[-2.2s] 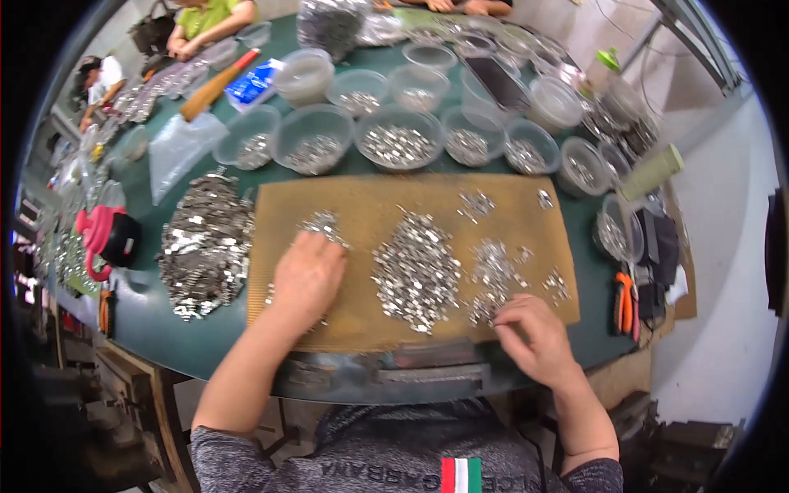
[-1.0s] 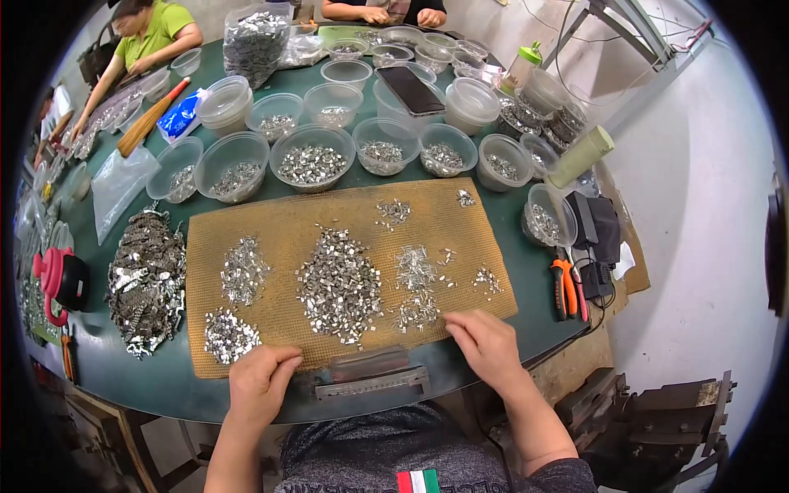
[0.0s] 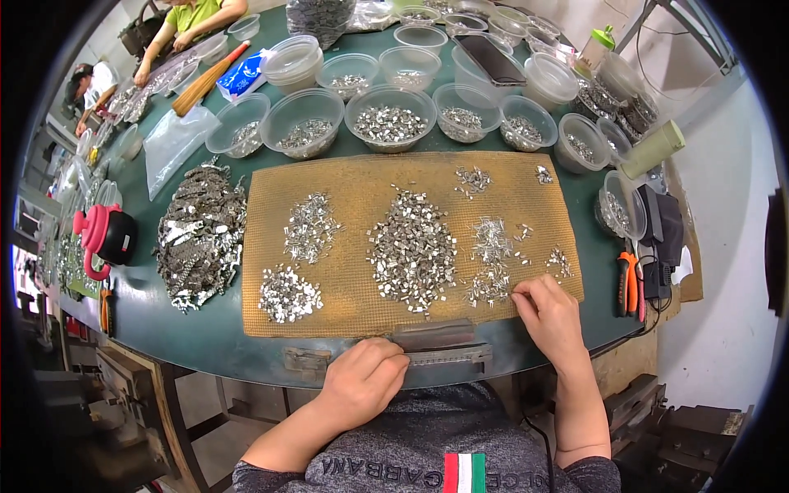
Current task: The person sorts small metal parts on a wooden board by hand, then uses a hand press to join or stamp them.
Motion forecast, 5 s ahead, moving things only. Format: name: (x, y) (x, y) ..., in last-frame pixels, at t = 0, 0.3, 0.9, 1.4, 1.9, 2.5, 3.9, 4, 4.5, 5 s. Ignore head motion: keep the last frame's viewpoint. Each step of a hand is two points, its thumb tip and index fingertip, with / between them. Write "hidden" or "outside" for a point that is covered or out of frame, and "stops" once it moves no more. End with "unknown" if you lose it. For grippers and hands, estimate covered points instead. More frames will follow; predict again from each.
left hand: (403, 366)/(406, 360) (398, 375)/(404, 361) (325, 263)/(321, 256) (331, 262)/(326, 258) (329, 258)/(325, 254) (323, 262)/(320, 258) (392, 353)/(393, 345) (397, 359)/(398, 351) (409, 367)/(409, 359) (408, 366)/(410, 362)
right hand: (516, 295)/(521, 293) (523, 297)/(526, 294) (499, 339)/(499, 329) (470, 361)/(471, 352) (481, 358)/(478, 345) (513, 305)/(515, 299) (467, 360)/(469, 356) stops

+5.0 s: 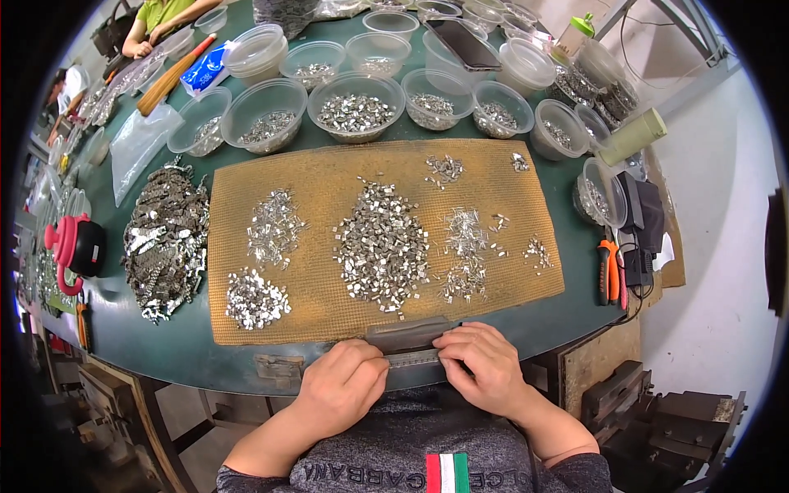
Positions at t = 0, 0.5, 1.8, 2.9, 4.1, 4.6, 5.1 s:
left hand: (382, 368)/(384, 365) (383, 370)/(382, 363) (286, 274)/(283, 261) (311, 318)/(313, 303) (389, 369)/(388, 362) (388, 364)/(388, 361) (391, 370)/(387, 367)
right hand: (444, 359)/(444, 354) (446, 367)/(440, 357) (494, 305)/(495, 304) (442, 365)/(438, 350) (455, 352)/(454, 345) (453, 351)/(453, 343) (402, 336)/(392, 323)

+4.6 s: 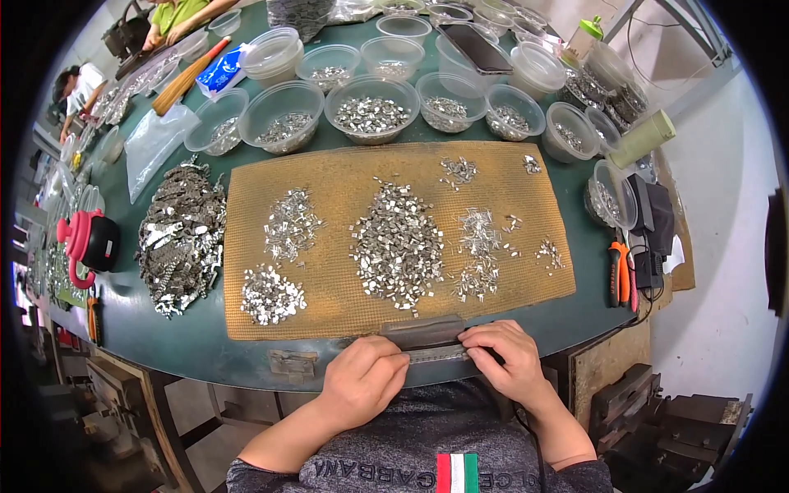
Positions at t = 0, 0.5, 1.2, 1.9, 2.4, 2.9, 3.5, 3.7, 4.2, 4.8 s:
long metal jig bar holding small links: (419, 356) (406, 365) (403, 363) (416, 360) stops
left hand: (404, 362)/(404, 358) (406, 368)/(403, 365) (380, 371)/(382, 356) (299, 276)/(295, 272) (307, 303)/(303, 296) (328, 322)/(321, 320) (341, 338)/(339, 327) (339, 340)/(337, 329) (340, 338)/(335, 329) (341, 338)/(340, 325)
right hand: (468, 351)/(468, 342) (419, 334)/(409, 321) (315, 275)/(317, 269) (433, 341)/(431, 336) (446, 361)/(445, 355) (457, 369)/(448, 360) (327, 252)/(315, 242) (330, 251)/(320, 242) (328, 243)/(326, 239) (434, 341)/(432, 333)

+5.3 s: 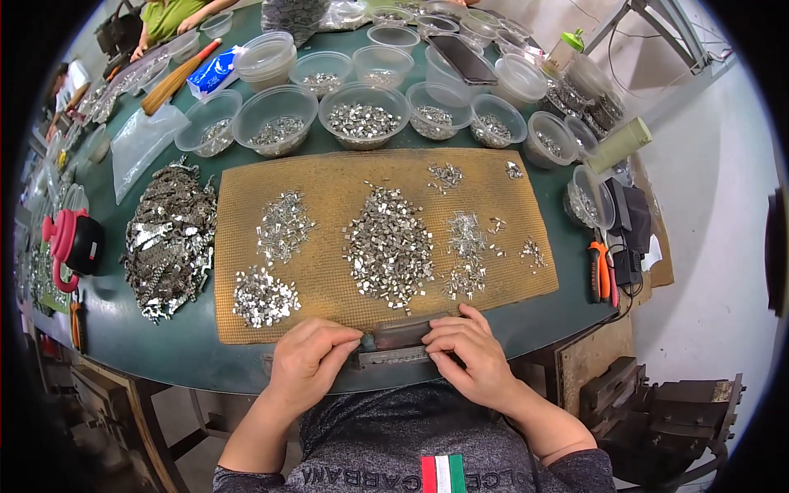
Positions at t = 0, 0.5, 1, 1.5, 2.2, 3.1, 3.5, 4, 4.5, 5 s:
left hand: (353, 343)/(354, 335) (389, 356)/(391, 349) (404, 361)/(408, 352) (396, 370)/(399, 362) (401, 376)/(405, 359) (346, 341)/(346, 326) (304, 298)/(304, 284) (290, 269)/(289, 259) (298, 256)/(295, 248) (277, 248)/(271, 243)
right hand: (431, 356)/(432, 348) (431, 359)/(429, 354) (432, 358)/(428, 350) (395, 296)/(383, 284) (325, 224)/(327, 221) (426, 355)/(424, 348) (427, 359)/(426, 352) (425, 361)/(422, 354) (420, 340)/(410, 328) (318, 217)/(315, 214)

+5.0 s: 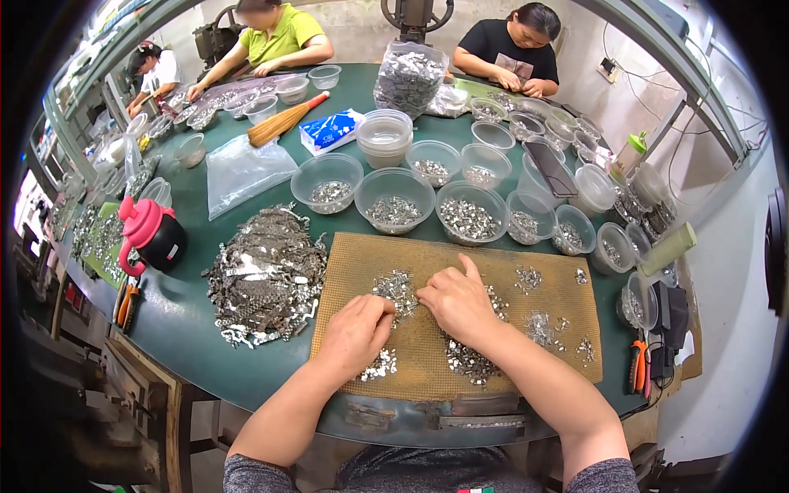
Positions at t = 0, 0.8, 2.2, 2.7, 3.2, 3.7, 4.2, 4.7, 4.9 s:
left hand: (390, 318)/(387, 313) (390, 317)/(382, 317) (469, 419)/(475, 411) (474, 421)/(483, 412) (480, 424)/(493, 406) (465, 435)/(477, 418) stops
right hand: (426, 298)/(423, 294) (489, 397)/(490, 392) (489, 427)/(491, 422) (491, 431)/(490, 423) (488, 420)/(490, 412) (483, 424)/(486, 420) (483, 424)/(489, 418) (483, 425)/(487, 420) (488, 432)/(488, 418)

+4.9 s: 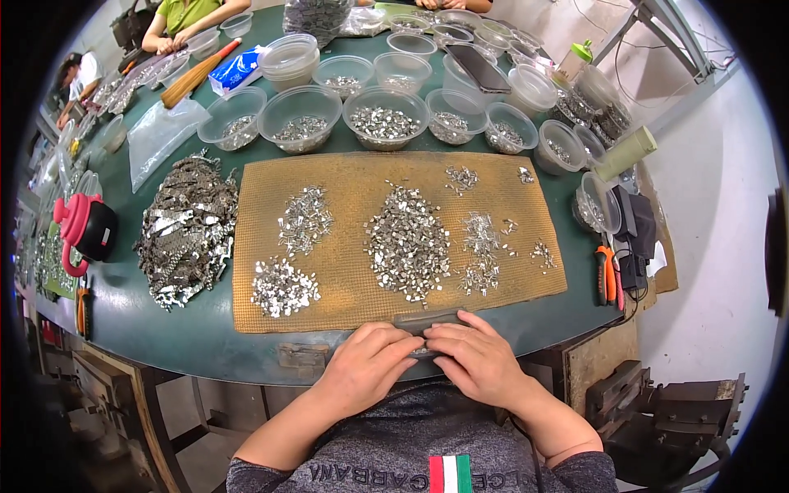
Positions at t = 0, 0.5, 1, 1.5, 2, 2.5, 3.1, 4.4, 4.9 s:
long metal jig bar holding small links: (420, 352) (446, 345) (467, 350) (602, 419) (621, 416) (618, 414) (621, 412) (633, 400) (632, 400)
left hand: (411, 365)/(420, 340) (403, 365)/(430, 344) (418, 360)/(426, 334) (605, 393)/(622, 383) (616, 407)/(625, 399) (587, 430)/(596, 418) (588, 429)/(602, 418) (606, 410)/(625, 416) (609, 421)/(630, 399)
right hand: (440, 357)/(433, 341) (478, 364)/(480, 328) (495, 382)/(509, 343) (574, 450)/(600, 442) (580, 436)/(626, 429) (564, 476)/(581, 479) outside unknown

